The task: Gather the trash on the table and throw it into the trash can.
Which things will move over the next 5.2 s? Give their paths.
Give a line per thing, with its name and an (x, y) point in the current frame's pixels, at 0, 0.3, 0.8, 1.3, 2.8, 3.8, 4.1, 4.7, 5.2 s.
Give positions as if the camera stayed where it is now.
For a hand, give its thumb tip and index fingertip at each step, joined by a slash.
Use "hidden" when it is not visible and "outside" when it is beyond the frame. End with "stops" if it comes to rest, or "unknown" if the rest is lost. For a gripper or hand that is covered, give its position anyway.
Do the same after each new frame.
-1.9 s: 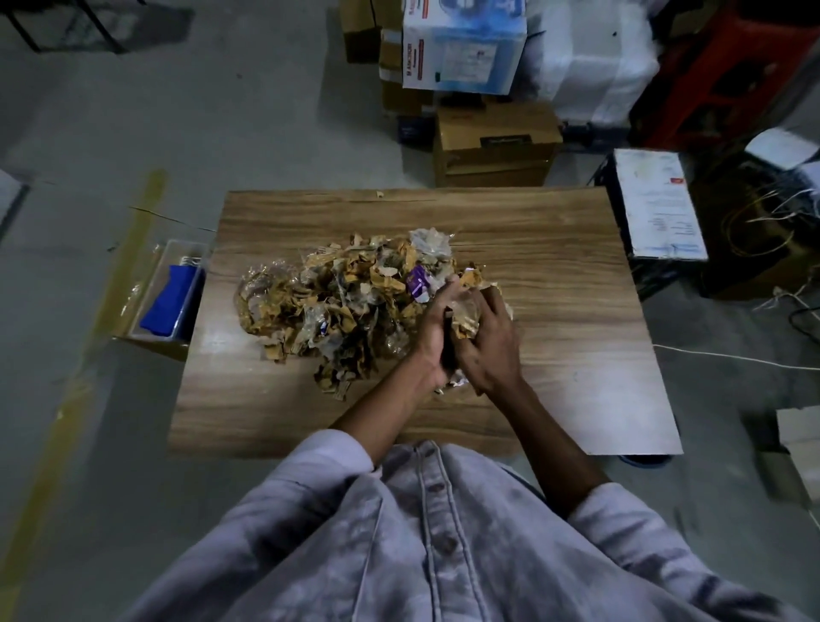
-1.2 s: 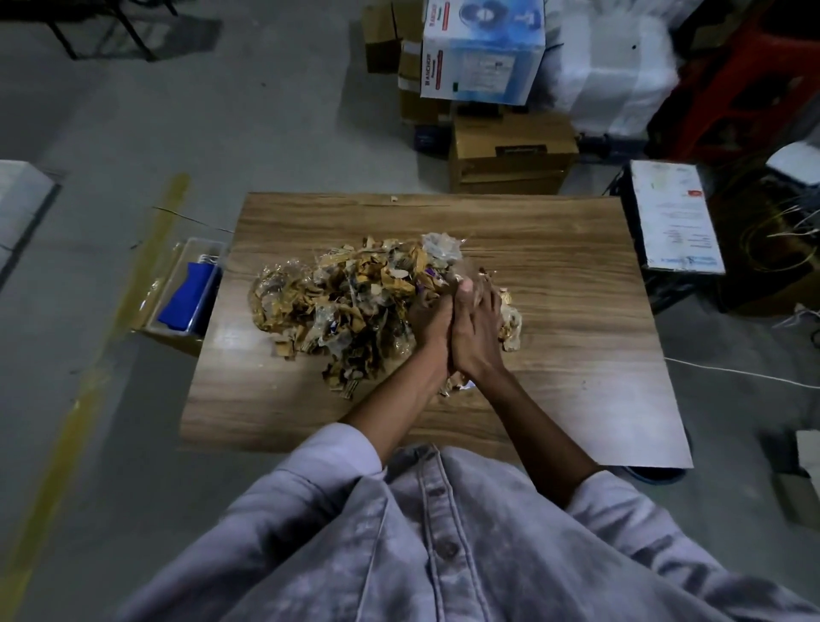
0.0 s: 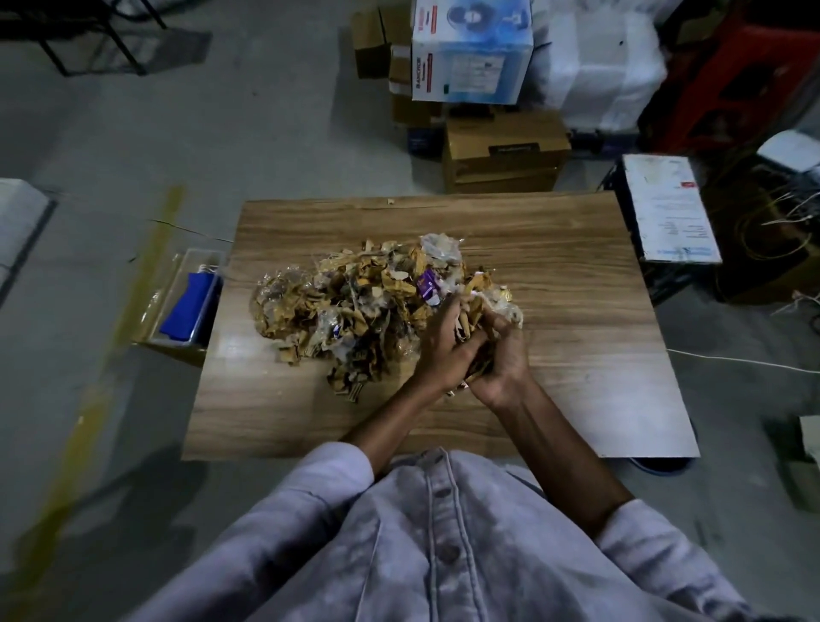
handful of paper scraps and wrappers: (477, 333) (474, 342) (477, 356) (500, 362) (702, 459) (638, 434) (638, 434) (638, 434) hidden
left hand: (487, 327)/(480, 304) (485, 345)/(460, 303) (505, 368)/(466, 322) (508, 334)/(517, 323) (790, 420)/(792, 419) (703, 403)/(691, 419) (763, 402)/(749, 408) (559, 439)/(570, 436) (475, 408)/(480, 402)
right hand: (481, 314)/(457, 304) (467, 304)/(450, 315) (474, 322)/(464, 325) (513, 330)/(506, 333) (806, 424)/(800, 424) (737, 426)/(709, 425) (793, 426)/(767, 418) (614, 427)/(595, 422) (519, 358)/(520, 359)

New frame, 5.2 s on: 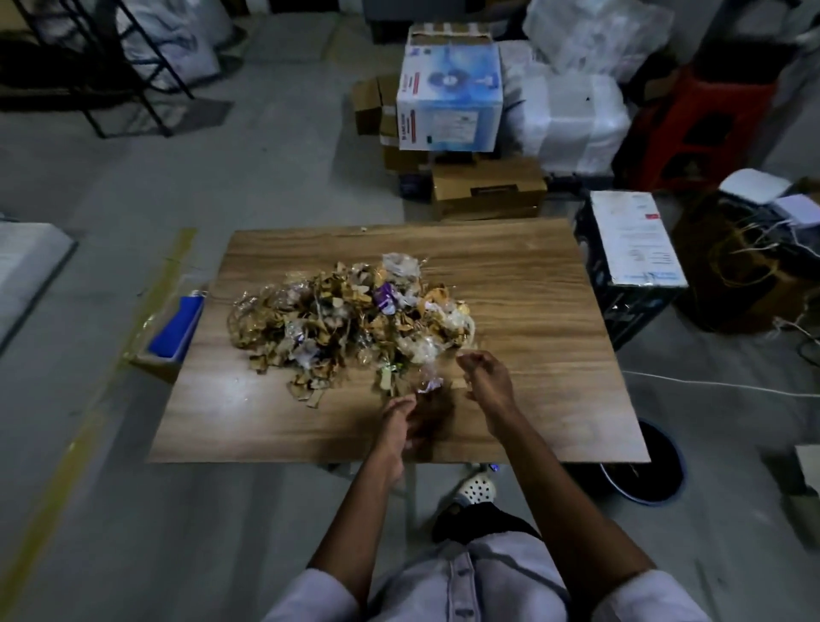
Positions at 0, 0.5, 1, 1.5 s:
handful of paper scraps and wrappers: hidden (420, 333) (408, 319) (393, 312)
left hand: (416, 405)/(422, 400) (399, 331)/(401, 350) (397, 286)/(412, 320) (373, 325)/(381, 321)
right hand: (457, 357)/(458, 359) (421, 306)/(447, 290) (391, 321)/(400, 332) (371, 299)/(384, 303)

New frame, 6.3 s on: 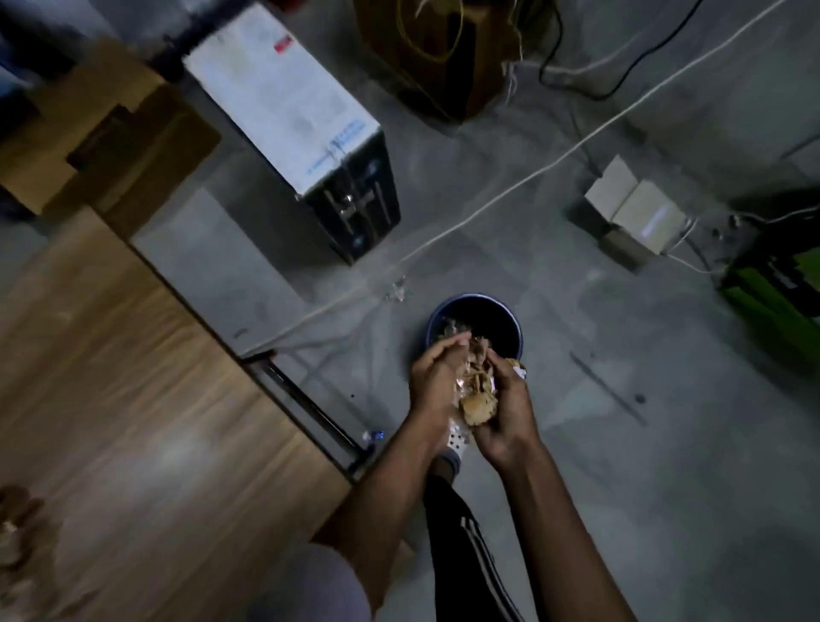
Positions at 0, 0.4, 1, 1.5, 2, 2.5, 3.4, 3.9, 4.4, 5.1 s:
pile of paper scraps and wrappers: (19, 551) (19, 551) (19, 551) (19, 551) (19, 551) (19, 551) outside outside outside outside
handful of paper scraps and wrappers: (475, 382) (483, 356) (466, 340) hidden hidden hidden hidden hidden hidden hidden
left hand: (465, 353)/(472, 342) (475, 328)/(490, 334) (440, 309)/(452, 324) outside/(186, 583) outside outside outside outside outside outside

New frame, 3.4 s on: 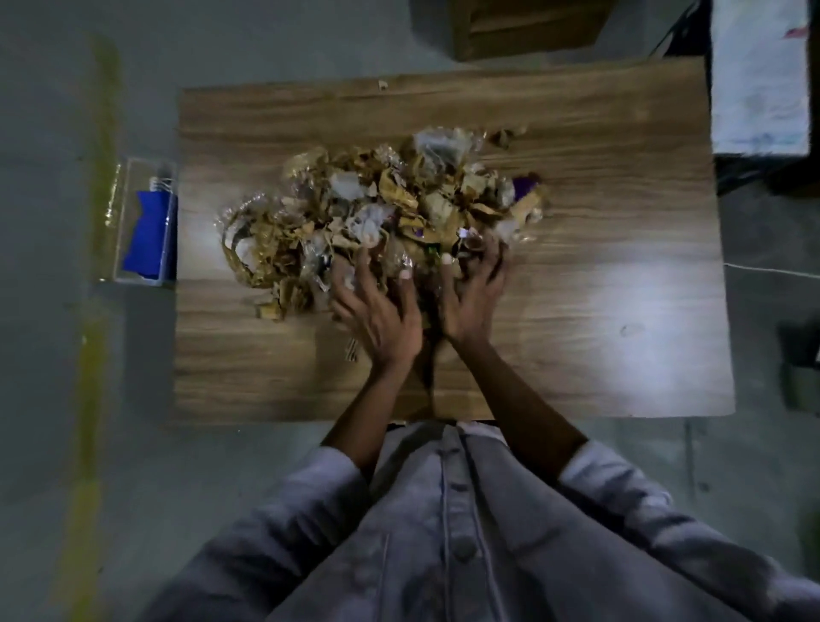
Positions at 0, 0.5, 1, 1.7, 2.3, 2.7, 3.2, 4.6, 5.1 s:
pile of paper scraps and wrappers: (382, 224) (382, 228) (386, 231) (392, 226) (403, 233) (403, 248) (395, 226) (369, 221) (339, 226)
left hand: (407, 270)/(365, 249) (348, 297)/(358, 302) (244, 272)/(248, 281) (266, 157)/(254, 152) (352, 78)/(348, 68) (403, 133)/(398, 92) (442, 155)/(440, 146) (396, 256)/(422, 279) (420, 281)/(443, 290)
right hand: (446, 259)/(483, 235) (433, 272)/(462, 260) (541, 234)/(558, 226) (484, 140)/(510, 129) (496, 104)/(508, 108) (467, 137)/(474, 125) (443, 170)/(454, 160) (436, 282)/(474, 236) (409, 296)/(444, 271)

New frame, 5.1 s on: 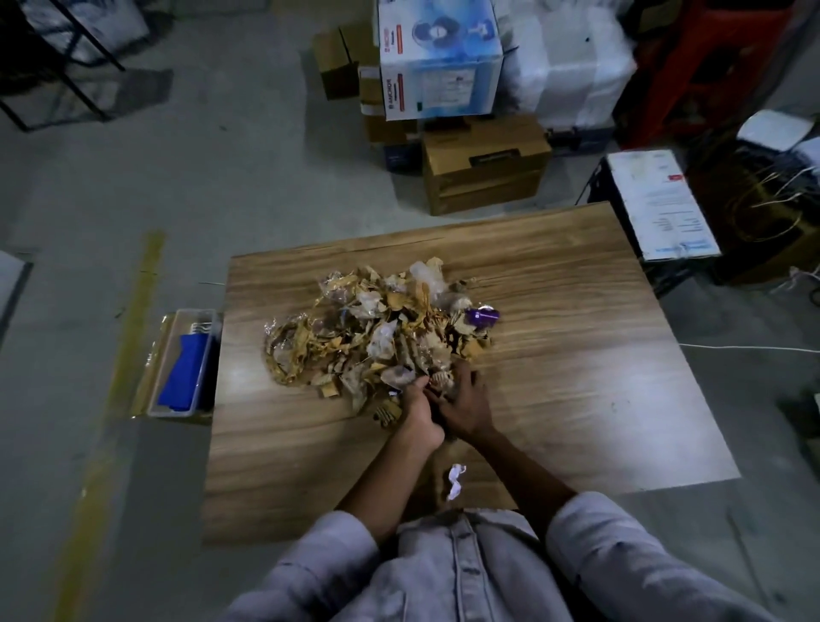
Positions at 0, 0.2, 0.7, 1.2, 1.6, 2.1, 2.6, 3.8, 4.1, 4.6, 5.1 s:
handful of paper scraps and wrappers: (438, 382) (443, 373) (455, 380) (458, 373) (455, 352) (470, 340) (481, 351) (583, 409) (686, 387) outside (757, 416)
left hand: (429, 377)/(449, 383) (445, 376)/(461, 381) (436, 364)/(452, 373) (452, 335)/(469, 346) (439, 312)/(453, 324) (471, 331)/(487, 335) (485, 329)/(479, 336) (580, 386)/(588, 389) (675, 357)/(692, 366) outside (758, 406)/(766, 406)
right hand: (422, 388)/(447, 368) (434, 384)/(459, 366) (475, 366)/(482, 342) (447, 382)/(449, 348) (452, 336)/(457, 331) (482, 319)/(464, 317) (486, 330)/(469, 334) (627, 380)/(595, 372) (729, 378)/(701, 360) outside (778, 420)/(767, 409)

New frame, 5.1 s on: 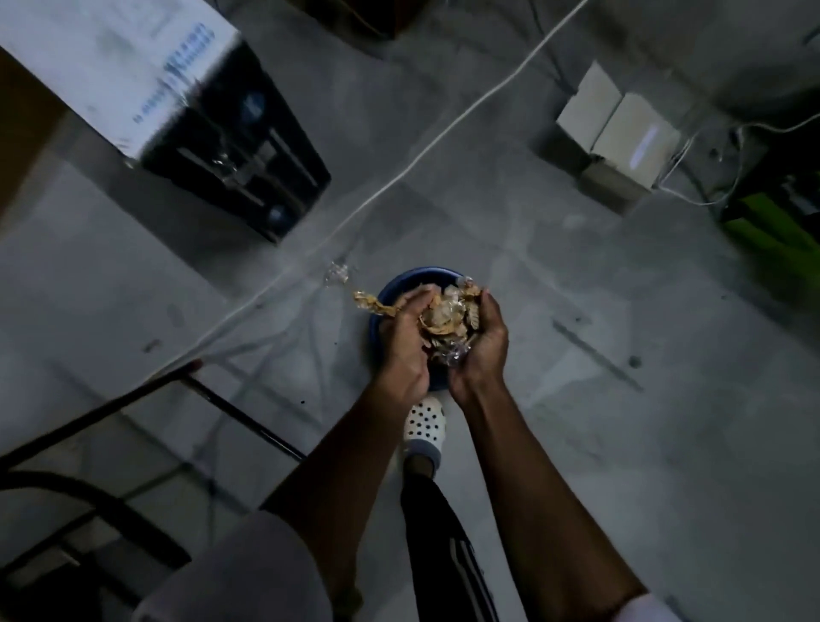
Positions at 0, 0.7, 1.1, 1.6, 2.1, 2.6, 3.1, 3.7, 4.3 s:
handful of paper scraps and wrappers: (446, 321) (401, 362) hidden hidden hidden hidden hidden hidden hidden
left hand: (436, 303)/(444, 297) (364, 333)/(381, 341) unknown
right hand: (476, 299)/(455, 292) (464, 349)/(442, 342) unknown

